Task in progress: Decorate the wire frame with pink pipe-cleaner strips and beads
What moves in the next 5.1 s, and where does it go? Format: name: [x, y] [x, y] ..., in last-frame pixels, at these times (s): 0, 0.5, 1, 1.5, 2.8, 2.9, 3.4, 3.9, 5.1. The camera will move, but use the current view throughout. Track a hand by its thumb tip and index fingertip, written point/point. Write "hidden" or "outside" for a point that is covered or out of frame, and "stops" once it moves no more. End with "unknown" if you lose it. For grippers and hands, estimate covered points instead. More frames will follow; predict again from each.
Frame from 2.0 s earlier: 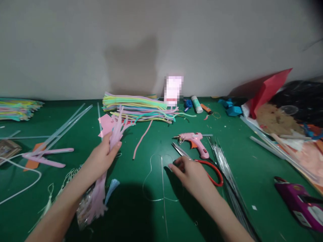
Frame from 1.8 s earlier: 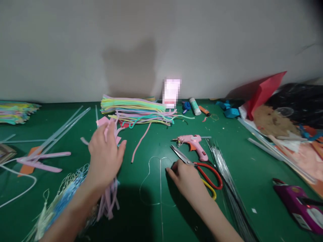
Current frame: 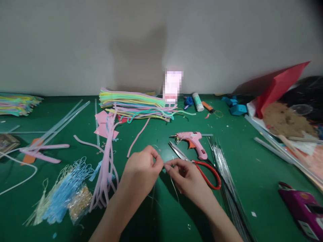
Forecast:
thin wire frame: [163, 180] [164, 180] [159, 177] [157, 176] [158, 176] [158, 175] [157, 176] [159, 175] [160, 175]
pink hot glue gun: [193, 140] [193, 140] [193, 140] [193, 140] [193, 140] [193, 140] [193, 140] [192, 139] [178, 148]
left hand: [156, 158]/[155, 165] [165, 160]/[162, 165] [133, 147]/[134, 151] [155, 149]/[154, 151] [157, 150]/[156, 152] [156, 149]/[155, 151] [109, 121]/[106, 134] [163, 185]/[163, 166] [160, 181]/[163, 166]
right hand: [165, 166]/[164, 170] [156, 180]/[163, 188] [158, 169]/[161, 179] [157, 167]/[158, 175] [158, 169]/[159, 177] [158, 169]/[159, 177] [157, 167]/[160, 177] [189, 144]/[201, 142] [178, 152]/[184, 157]

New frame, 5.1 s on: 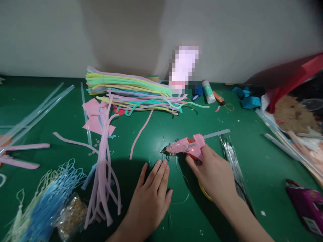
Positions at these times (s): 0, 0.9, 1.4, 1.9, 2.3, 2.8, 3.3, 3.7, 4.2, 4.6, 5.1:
right hand: [190, 152]/[197, 157] [191, 152]/[198, 159] [191, 152]/[197, 159] [192, 153]/[197, 159] [192, 152]/[196, 157] [192, 152]/[195, 157] [193, 153]/[197, 159] [193, 153]/[198, 160] [193, 153]/[197, 159] [194, 153]/[201, 162] [194, 153]/[201, 162]

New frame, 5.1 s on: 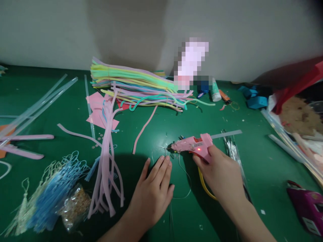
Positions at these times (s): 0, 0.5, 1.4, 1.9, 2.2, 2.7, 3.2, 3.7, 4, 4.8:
pink hot glue gun: [196, 145] [196, 144] [196, 146] [198, 144] [195, 147] [210, 132] [213, 123] [210, 125] stops
left hand: [171, 182]/[174, 164] [172, 182]/[173, 164] [171, 182]/[174, 164] [172, 183]/[174, 164] [172, 182]/[174, 164] [172, 182]/[175, 164] [175, 193]/[177, 168] [110, 180]/[111, 170] [153, 212]/[159, 208] [126, 229]/[127, 212]
right hand: [198, 150]/[204, 159] [198, 150]/[204, 159] [197, 152]/[203, 159] [198, 150]/[204, 159] [197, 153]/[204, 160] [202, 140]/[217, 147] [211, 128]/[217, 136] [209, 139]/[213, 140] [187, 197]/[182, 192] [196, 238]/[185, 209]

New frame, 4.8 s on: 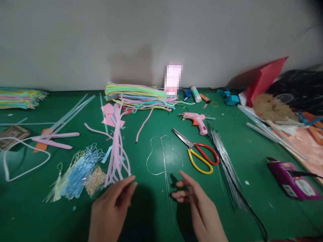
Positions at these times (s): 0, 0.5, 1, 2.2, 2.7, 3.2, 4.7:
bundle of pale pink pipe cleaners: [117, 143] [114, 145] [114, 146] [114, 158] [97, 157] [108, 161] [163, 160]
light blue tassel: hidden hidden hidden hidden [117, 146] [108, 138] [108, 138]
left hand: [132, 185]/[133, 178] [119, 135]/[111, 135] [117, 140]/[110, 133] [122, 149]/[123, 142] [114, 147]/[109, 143] [126, 147]/[124, 150] [154, 167]/[154, 179]
right hand: [185, 192]/[177, 175] [170, 182]/[162, 174] [164, 179]/[159, 170] [120, 140]/[121, 140] [118, 145]/[116, 140] [109, 133]/[104, 143] [184, 104]/[196, 128]

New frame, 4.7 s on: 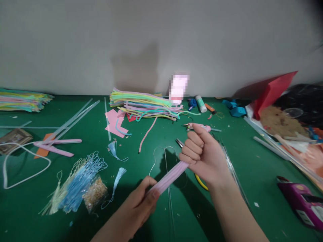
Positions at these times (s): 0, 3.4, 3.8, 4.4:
bundle of pale pink pipe cleaners: [169, 179] [142, 173] [145, 171] [145, 171]
neat bundle of multicolored pipe cleaners: [140, 100] [140, 100] [140, 98] [138, 71]
right hand: [194, 121]/[205, 146] [139, 142]/[149, 143] [140, 103]/[139, 93] [140, 78]/[133, 62]

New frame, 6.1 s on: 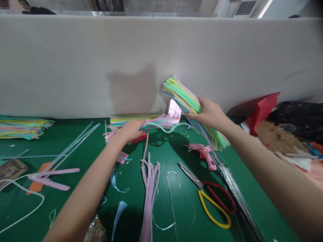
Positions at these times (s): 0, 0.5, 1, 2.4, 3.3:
neat bundle of multicolored pipe cleaners: [196, 113] [156, 128] [153, 136] stops
loose bunch of bent multicolored pipe cleaners: [139, 128] [111, 141] [109, 141] [84, 163] [147, 234]
left hand: [144, 131]/[146, 126] [126, 140]/[119, 148] [125, 134]/[120, 140] [115, 134]/[111, 133] [165, 214]/[165, 221]
right hand: [186, 114]/[191, 105] [151, 130]/[153, 122] [137, 130]/[141, 138] [138, 168]/[136, 164] [169, 188]/[161, 187]

